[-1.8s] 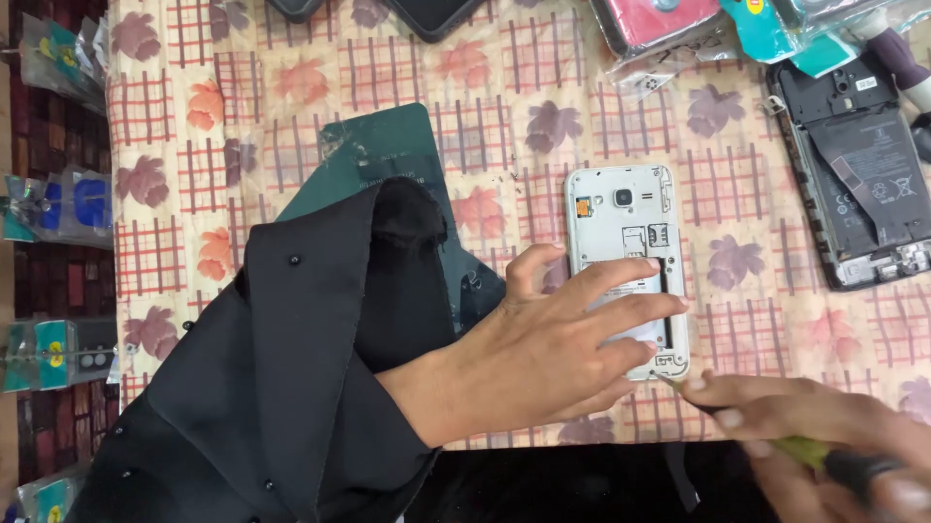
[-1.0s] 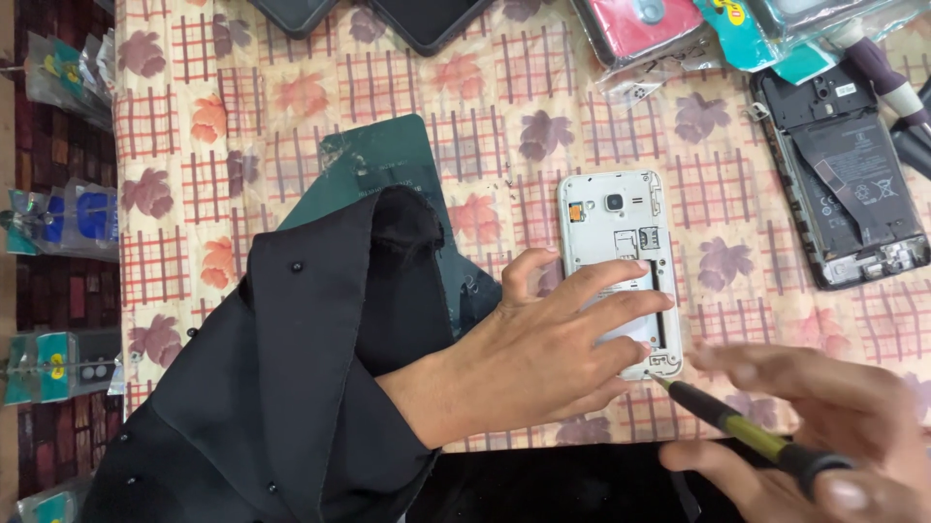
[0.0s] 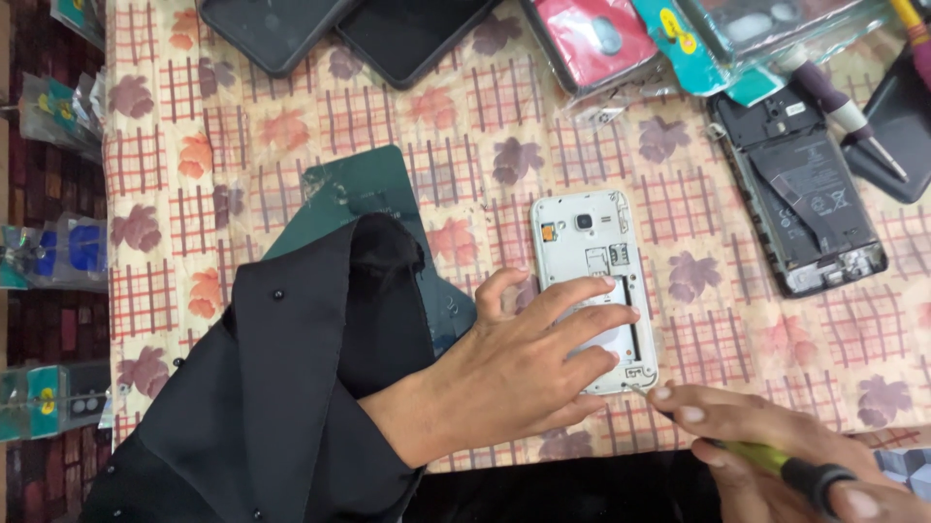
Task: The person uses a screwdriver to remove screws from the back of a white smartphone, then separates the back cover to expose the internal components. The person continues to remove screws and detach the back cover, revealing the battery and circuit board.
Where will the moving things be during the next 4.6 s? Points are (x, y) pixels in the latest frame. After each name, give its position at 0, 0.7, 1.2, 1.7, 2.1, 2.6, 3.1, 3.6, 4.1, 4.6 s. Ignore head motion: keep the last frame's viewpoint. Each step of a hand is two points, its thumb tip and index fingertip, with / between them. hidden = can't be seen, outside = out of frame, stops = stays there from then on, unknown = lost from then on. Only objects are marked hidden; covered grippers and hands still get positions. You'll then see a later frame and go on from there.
green and black screwdriver: (745, 450) (729, 467) (707, 456) (721, 431) (716, 422) (714, 434) (708, 438) (700, 449) (712, 440) (700, 439)
right hand: (835, 480)/(709, 429) (802, 477)/(702, 432) (725, 448)/(705, 420) (707, 438)/(676, 408) (719, 417)/(710, 386) (747, 445)/(708, 413) (761, 471)/(681, 420) (721, 450)/(691, 405) (753, 468)/(704, 418) (742, 486)/(702, 432)

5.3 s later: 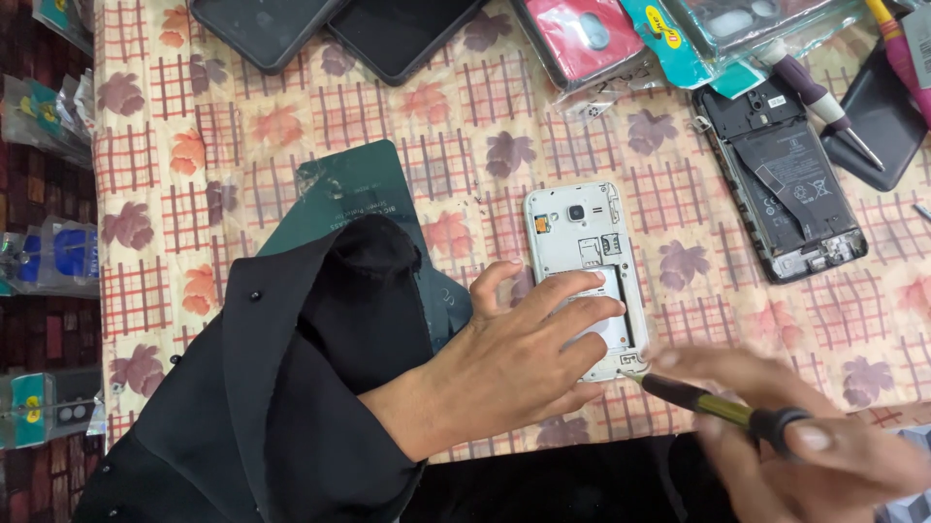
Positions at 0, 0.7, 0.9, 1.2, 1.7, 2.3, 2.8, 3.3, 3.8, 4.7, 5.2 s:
green and black screwdriver: (716, 407) (727, 418) (729, 422) (731, 421) (714, 410) (697, 407) (721, 398) (748, 416) (847, 392) (834, 314) (835, 307)
left hand: (601, 397)/(584, 358) (604, 396)/(581, 359) (603, 397)/(580, 361) (605, 399)/(581, 360) (603, 397)/(581, 360) (597, 395)/(580, 360) (604, 393)/(584, 357) (605, 392)/(582, 355) (605, 401)/(581, 364) (612, 377)/(588, 372) (610, 363)/(596, 362)
right hand: (697, 398)/(729, 349) (801, 436)/(701, 402) (795, 450)/(694, 409) (804, 452)/(695, 409) (719, 433)/(673, 397) (683, 432)/(735, 428) (723, 428)/(687, 391) (732, 446)/(701, 426) (768, 359)/(805, 340) (785, 308)/outside (782, 313)/outside

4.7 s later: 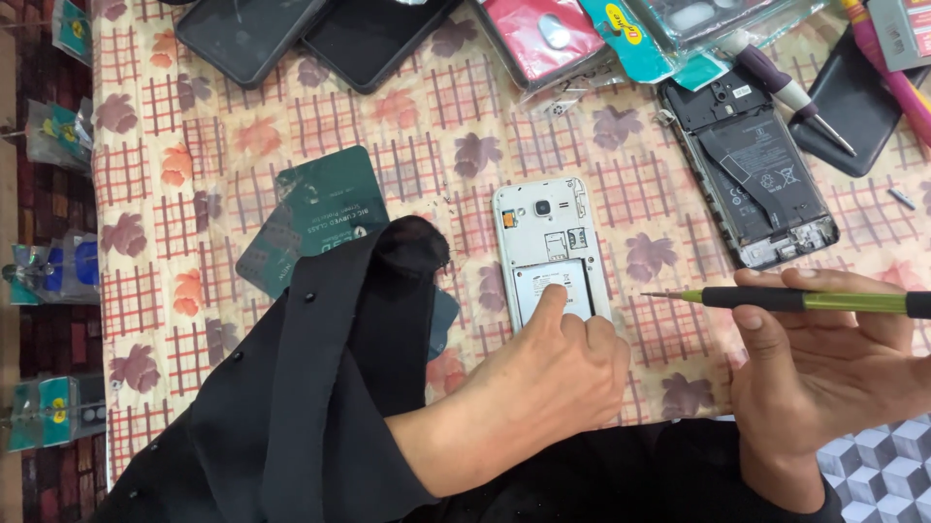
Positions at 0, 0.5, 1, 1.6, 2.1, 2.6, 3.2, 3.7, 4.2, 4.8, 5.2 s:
green and black screwdriver: (807, 301) (810, 294) (823, 316) (737, 400) (667, 423) (634, 405) (667, 394) (776, 382) (677, 150) (657, 178) (656, 190)
white smartphone body: (554, 273) (556, 271) (557, 275) (557, 272) (558, 272) (560, 275) (558, 278) (558, 280) (571, 316) stops
left hand: (586, 369)/(561, 364) (585, 355)/(569, 354) (561, 350)/(570, 341) (580, 381)/(568, 367) (585, 384)/(575, 366) (585, 383)/(576, 361) (578, 392)/(579, 361) (582, 395)/(582, 363) (593, 394)/(591, 299) (600, 424)/(583, 294) (599, 418)/(582, 295)
right hand: (754, 296)/outside (755, 301)/outside (752, 322)/outside (700, 405)/(722, 363) (663, 438)/(721, 443) (636, 420)/(625, 383) (643, 405)/(707, 387) (721, 381)/(761, 355) (648, 195)/(748, 95) (627, 218)/(704, 128) (627, 225)/(699, 144)

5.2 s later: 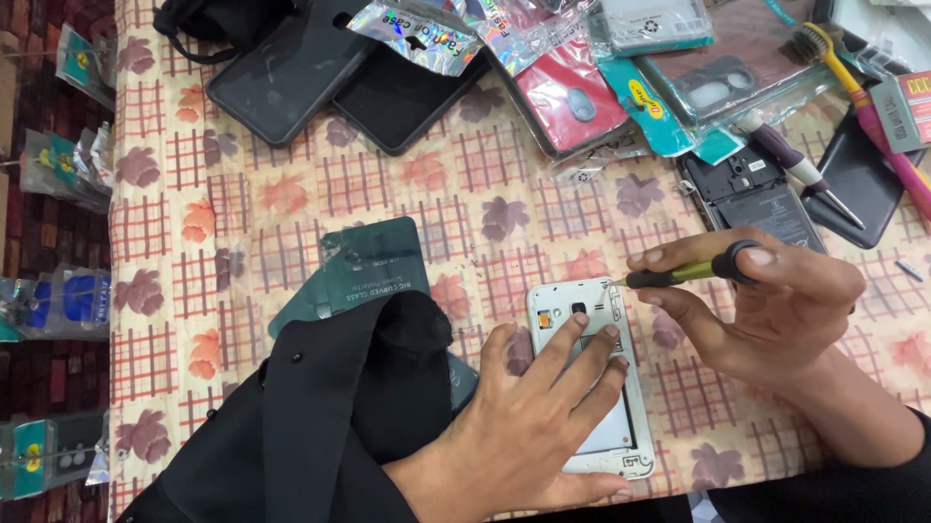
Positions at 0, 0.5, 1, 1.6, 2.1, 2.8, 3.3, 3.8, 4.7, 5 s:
green and black screwdriver: (687, 272) (678, 267) (685, 268) (672, 284) (678, 287) (679, 290) (690, 293) (682, 296) (679, 293) (688, 277)
left hand: (627, 488)/(606, 362) (624, 486)/(606, 364) (631, 477)/(619, 376) (608, 401)/(616, 377) (609, 414)/(615, 388) (636, 465)/(617, 378) (632, 469)/(618, 379) stops
right hand: (653, 298)/(735, 240) (654, 295)/(722, 233) (648, 313)/(743, 248) (659, 309)/(730, 270) (661, 314)/(744, 274) (659, 313)/(736, 280) (657, 316)/(751, 274) (651, 317)/(735, 279) (655, 313)/(730, 275) (639, 301)/(751, 237)

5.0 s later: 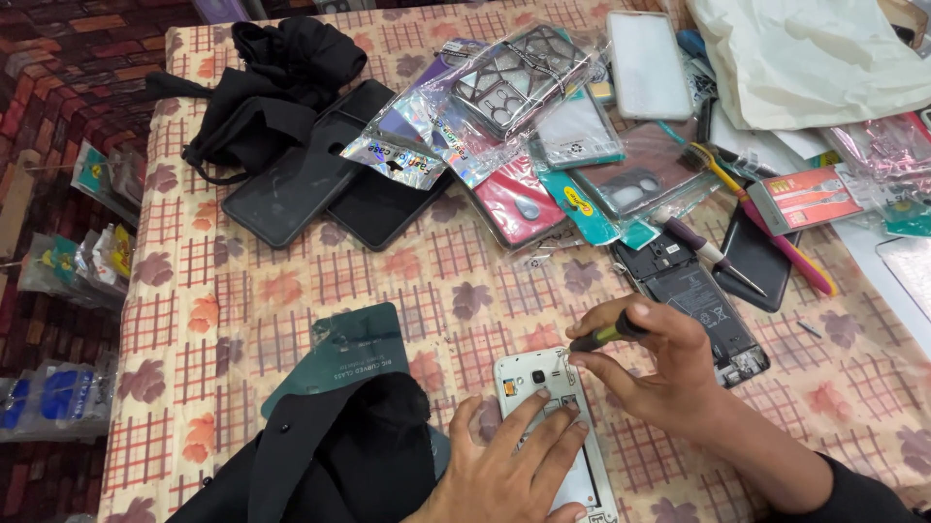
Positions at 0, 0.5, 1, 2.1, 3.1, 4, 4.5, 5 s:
green and black screwdriver: (604, 334) (607, 343) (626, 344) (608, 379) (730, 493) (630, 387) (654, 387) (667, 384)
white smartphone body: (556, 437) (557, 439) (556, 442) (556, 439) (554, 437) (559, 420) (578, 416) (590, 414)
left hand: (586, 506)/(572, 428) (588, 508)/(572, 427) (565, 477)/(567, 451) (546, 459)/(533, 363) (537, 420)/(518, 389) (548, 423)/(517, 370) (517, 385)/(519, 343) (508, 372)/(518, 329)
right hand: (576, 358)/(632, 302) (582, 364)/(638, 317) (597, 367)/(676, 315) (585, 416)/(630, 348) (852, 512)/(704, 470) (594, 432)/(633, 337) (609, 417)/(653, 335) (622, 415)/(657, 344)

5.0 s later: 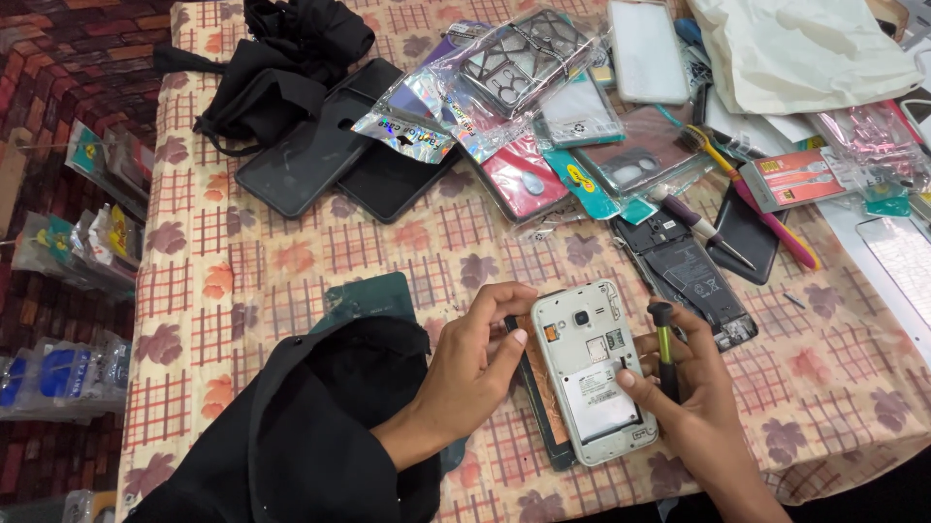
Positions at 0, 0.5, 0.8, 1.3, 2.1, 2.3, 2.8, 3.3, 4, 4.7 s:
green and black screwdriver: (665, 349) (653, 353) (709, 342) (664, 396) (649, 420) (648, 394) (634, 337) (659, 303) (712, 273) (725, 260)
white smartphone body: (595, 373) (595, 387) (586, 386) (584, 387) (591, 393) (588, 391) (583, 395) (594, 389) (650, 345) (661, 332)
black phone screen with copper backing: (551, 402) (556, 412) (556, 415) (548, 413) (555, 414) (552, 413) (551, 416) (555, 402) (553, 406) (538, 418)
left hand: (522, 332)/(530, 293) (532, 342)/(537, 298) (537, 349)/(533, 306) (531, 346)/(533, 314) (529, 354)/(535, 318) (532, 348)/(537, 311) (538, 348)/(544, 319) (528, 340)/(549, 301) (547, 456)/(540, 340) (499, 450)/(537, 362)
right hand: (623, 377)/(656, 313) (617, 382)/(626, 320) (670, 335)/(664, 323) (664, 410)/(626, 384) (632, 407)/(604, 401) (641, 395)/(619, 395) (641, 327)/(622, 347) (622, 333)/(626, 281) (667, 284)/(684, 241) (690, 274)/(704, 232)

